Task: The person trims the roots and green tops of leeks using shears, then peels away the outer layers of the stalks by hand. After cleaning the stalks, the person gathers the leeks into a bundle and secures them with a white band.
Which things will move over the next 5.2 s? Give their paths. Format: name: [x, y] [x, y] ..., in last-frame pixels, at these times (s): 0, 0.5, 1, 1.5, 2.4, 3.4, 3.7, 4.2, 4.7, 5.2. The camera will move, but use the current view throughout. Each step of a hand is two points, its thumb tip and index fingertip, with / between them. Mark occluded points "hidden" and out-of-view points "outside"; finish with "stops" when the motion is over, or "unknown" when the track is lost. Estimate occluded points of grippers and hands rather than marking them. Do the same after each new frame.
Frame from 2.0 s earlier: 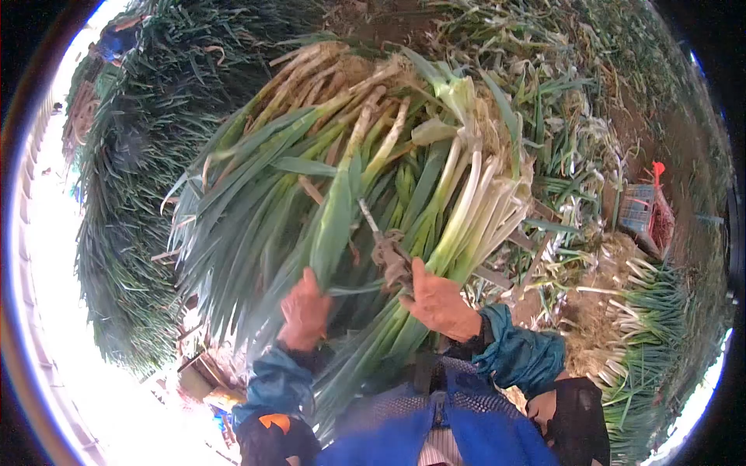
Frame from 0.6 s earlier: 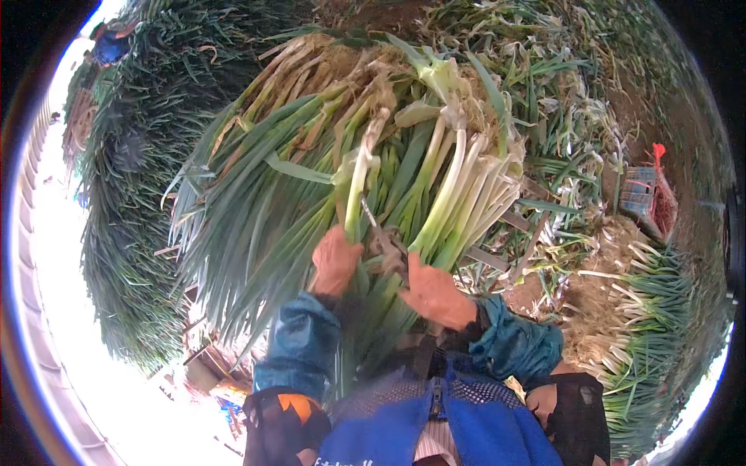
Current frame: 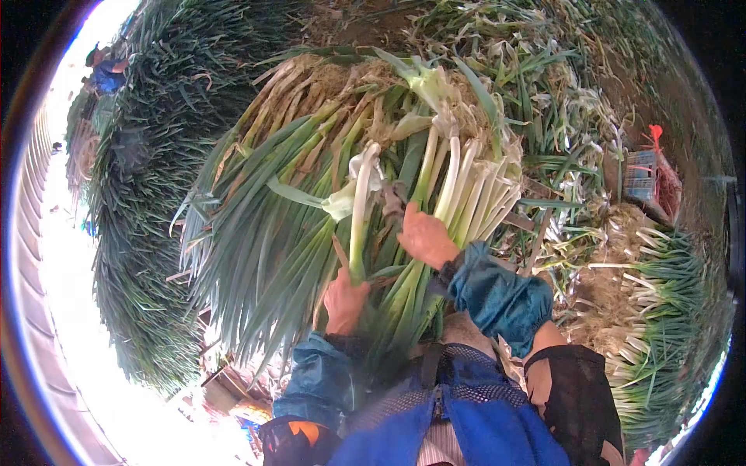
cloth-wrapped metal trimming tool: [394, 200] [413, 229] [455, 230] [443, 225] [402, 233] [384, 252] [386, 237] [404, 240] [384, 205] [442, 199]
thick leek: [357, 250] [360, 197] [427, 210] [396, 181] stops
slender leek: hidden hidden [382, 151] [382, 151] [376, 198] [340, 201] [353, 224] [364, 242] [353, 253] [372, 190]
left hand: [364, 286]/[348, 273] [365, 231]/[348, 226] [422, 251]/[408, 243] [348, 190]/[343, 185] [367, 203]/[367, 208] [329, 218]/[325, 217] [350, 239]/[342, 236] [367, 257]/[360, 246] [366, 272]/[362, 252] [394, 232]/[388, 211]
right hand: [408, 231]/[415, 217] [423, 275]/[436, 253] [463, 272]/[478, 246] [446, 272]/[463, 243] [412, 271]/[425, 245] [400, 291]/[409, 260] [401, 275]/[414, 241] [418, 280]/[428, 243] [404, 231]/[411, 217] [443, 240]/[459, 219]

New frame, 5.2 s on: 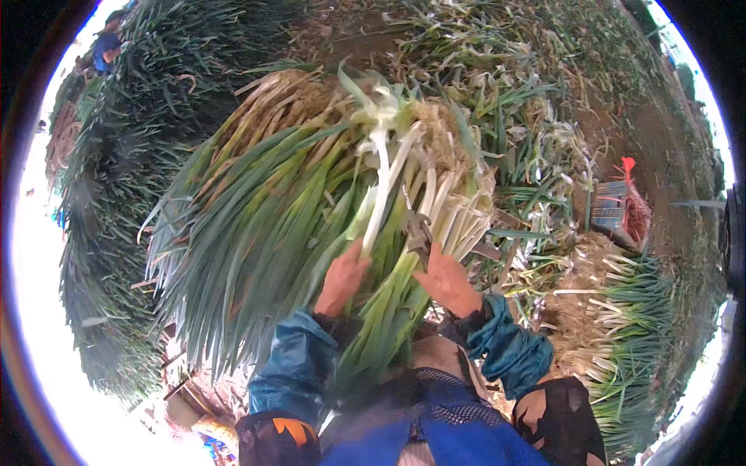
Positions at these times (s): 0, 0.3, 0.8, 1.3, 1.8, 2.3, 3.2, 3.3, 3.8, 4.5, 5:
cloth-wrapped metal trimming tool: [417, 232] [403, 208] [409, 240] [427, 200] [431, 179] [388, 210] [365, 249] [365, 254] [392, 271] [409, 246] [428, 234]
slender leek: [369, 239] [387, 258] [376, 239] [395, 213] [398, 202] [370, 224] [370, 224] [370, 224] [370, 224] hidden hidden
long-leaved leek: hidden hidden hidden hidden hidden hidden [326, 230] [330, 252] [344, 231] [384, 251] [396, 247]
left hand: [368, 262]/[363, 241] [379, 285]/[371, 263] [373, 267]/[364, 244] [383, 257]/[381, 231] [384, 234]/[376, 214] [363, 241]/[358, 229] [313, 286]/[303, 272] [319, 320]/[310, 307] [337, 258]/[323, 262] [379, 277]/[373, 250] [397, 281]/[390, 252]
right hand: [417, 272]/[432, 253] [412, 245]/[425, 226] [416, 278]/[431, 251] [426, 227]/[442, 211] [431, 211]/[446, 200] [395, 247]/[410, 231] [375, 290]/[387, 255] [378, 297]/[389, 260] [402, 314]/[414, 278] [412, 289]/[429, 258] [431, 271]/[445, 252]

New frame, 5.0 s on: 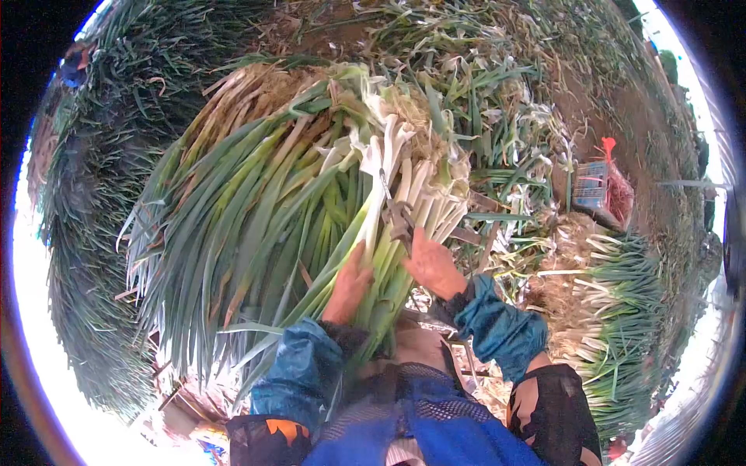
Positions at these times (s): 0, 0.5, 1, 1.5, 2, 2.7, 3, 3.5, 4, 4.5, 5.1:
cloth-wrapped metal trimming tool: [399, 220] [435, 231] [417, 196] [406, 213] [328, 226] [334, 239] [334, 242] [322, 277] [354, 258] [333, 272] [316, 243]
long-leaved leek: [367, 236] [391, 238] [388, 244] [348, 204] stops
large leek with bushy roots: hidden hidden hidden hidden [240, 170] [240, 170] [241, 157] [300, 224] [295, 209] [294, 221] [284, 274]
left hand: [369, 271]/[361, 241] [388, 270]/[381, 243] [381, 275]/[378, 247] [225, 204]/[202, 181] [234, 235]/[231, 228] [208, 183]/[188, 153] [205, 204]/[200, 199] [299, 358]/[287, 351] [302, 217]/[290, 211] [304, 259]/[286, 250] [304, 318]/[296, 309]
right hand: [404, 259]/[417, 238] [432, 266]/[453, 251] [418, 233]/[431, 215] [407, 250]/[426, 227] [342, 270]/[356, 245] [346, 282]/[358, 254] [343, 283]/[357, 256] [342, 319]/[350, 276] [366, 301]/[380, 268] [348, 315]/[356, 277] [332, 284]/[344, 260]

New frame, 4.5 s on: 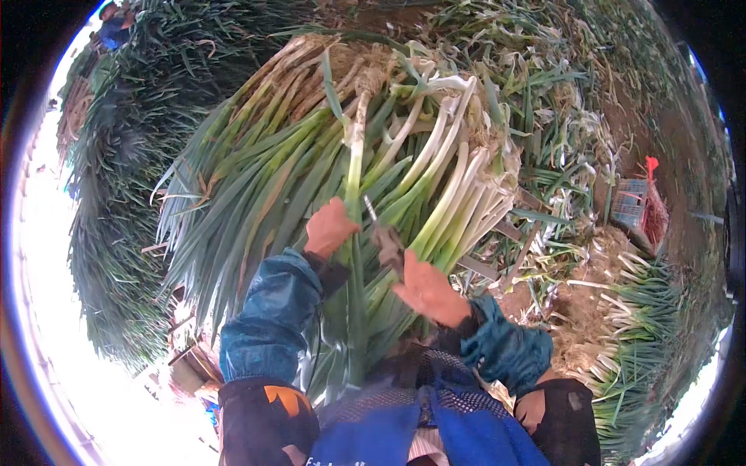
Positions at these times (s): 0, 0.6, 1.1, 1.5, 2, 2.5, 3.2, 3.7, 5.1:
cloth-wrapped metal trimming tool: [386, 243] [372, 212] [358, 180] [403, 221] [452, 180] [425, 195] [394, 214] [375, 225] [368, 219]
large leek with bushy roots: [353, 186] [342, 237] [345, 233] [363, 150] [417, 216] [430, 200] [412, 202] stops
leek with bent outer leaves: hidden hidden hidden hidden hidden [314, 121] [290, 138] [341, 224] [333, 198]
left hand: [355, 227]/[337, 216] [349, 286]/[340, 277] [350, 285]/[345, 276] [349, 223]/[348, 207] [388, 270]/[380, 256] [405, 267]/[391, 257] [282, 165]/[274, 159] [334, 243]/[332, 236] [321, 236]/[321, 235]
right hand: [394, 288]/[408, 251] [382, 256]/[397, 233] [373, 207]/[384, 196] [405, 271]/[427, 238] [456, 219]/[469, 200] [436, 230]/[450, 211] [402, 264]/[419, 221] [387, 272]/[403, 238] [378, 264]/[393, 230]

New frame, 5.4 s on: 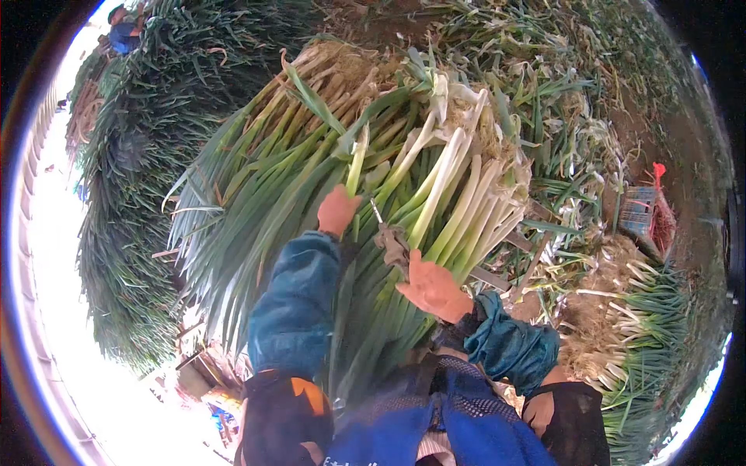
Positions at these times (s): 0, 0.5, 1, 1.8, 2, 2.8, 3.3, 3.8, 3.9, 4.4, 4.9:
cloth-wrapped metal trimming tool: [392, 243] [391, 216] [409, 207] [452, 216] [455, 214] [384, 232] [392, 242] [392, 248] [390, 235] [386, 210] [441, 220]
leek with bent outer leaves: [352, 184] [360, 242] [375, 228] [447, 209] [430, 206] [430, 206] [430, 206] [430, 206] [430, 206] [430, 206] hidden
straight leek: hidden hidden hidden hidden hidden [347, 189] [352, 188] [361, 222] [362, 233] [367, 241] [385, 204]
left hand: [355, 202]/[342, 196] [354, 275]/[341, 265] [361, 263]/[348, 245] [435, 246]/[427, 236] [360, 196]/[357, 193] [357, 238]/[350, 241] [356, 200]/[340, 194] [366, 258]/[351, 253] [364, 271]/[351, 266] [363, 295]/[357, 289] [385, 259]/[376, 237]
right hand: [401, 289]/[416, 253] [401, 252]/[413, 237] [418, 239]/[428, 228] [459, 255]/[473, 232] [461, 252]/[475, 228] [395, 268]/[407, 245] [401, 286]/[419, 249] [400, 287]/[415, 263] [396, 271]/[414, 252] [401, 241]/[411, 227] [443, 260]/[461, 243]

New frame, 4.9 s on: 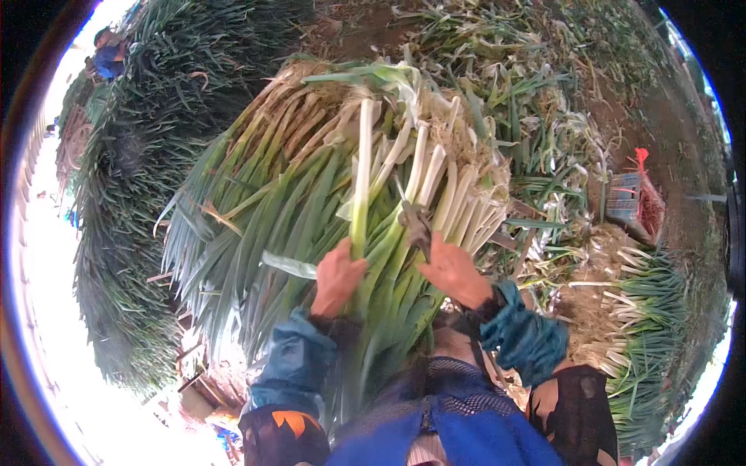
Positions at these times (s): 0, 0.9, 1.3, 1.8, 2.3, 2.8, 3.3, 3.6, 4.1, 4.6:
cloth-wrapped metal trimming tool: [415, 226] [386, 243] [364, 258] [384, 258] [388, 249] [390, 251] [383, 194] [427, 200] [421, 169] hidden
straight leek: [359, 216] [393, 215] [393, 215] [393, 215] [393, 215] [393, 215] hidden hidden hidden hidden
leek with pale green stalk: hidden [284, 199] [319, 205] [351, 231] [355, 237] [355, 235] [353, 232] [387, 223] [397, 222] [402, 202]
left hand: [365, 267]/[355, 248] [288, 209]/[276, 203] [320, 228]/[309, 222] [348, 260]/[340, 256] [353, 271]/[343, 265] [352, 271]/[344, 266] [350, 272]/[343, 266] [376, 256]/[371, 243] [384, 260]/[381, 245] [416, 262]/[393, 220]
right hand: [419, 265]/[436, 247] [396, 285]/[408, 250] [378, 300]/[390, 267] [398, 300]/[412, 263] [400, 286]/[414, 259] [405, 284]/[416, 264] [394, 213]/[401, 205] [430, 232]/[442, 221] [430, 195]/[436, 190] [454, 222]/[463, 202]

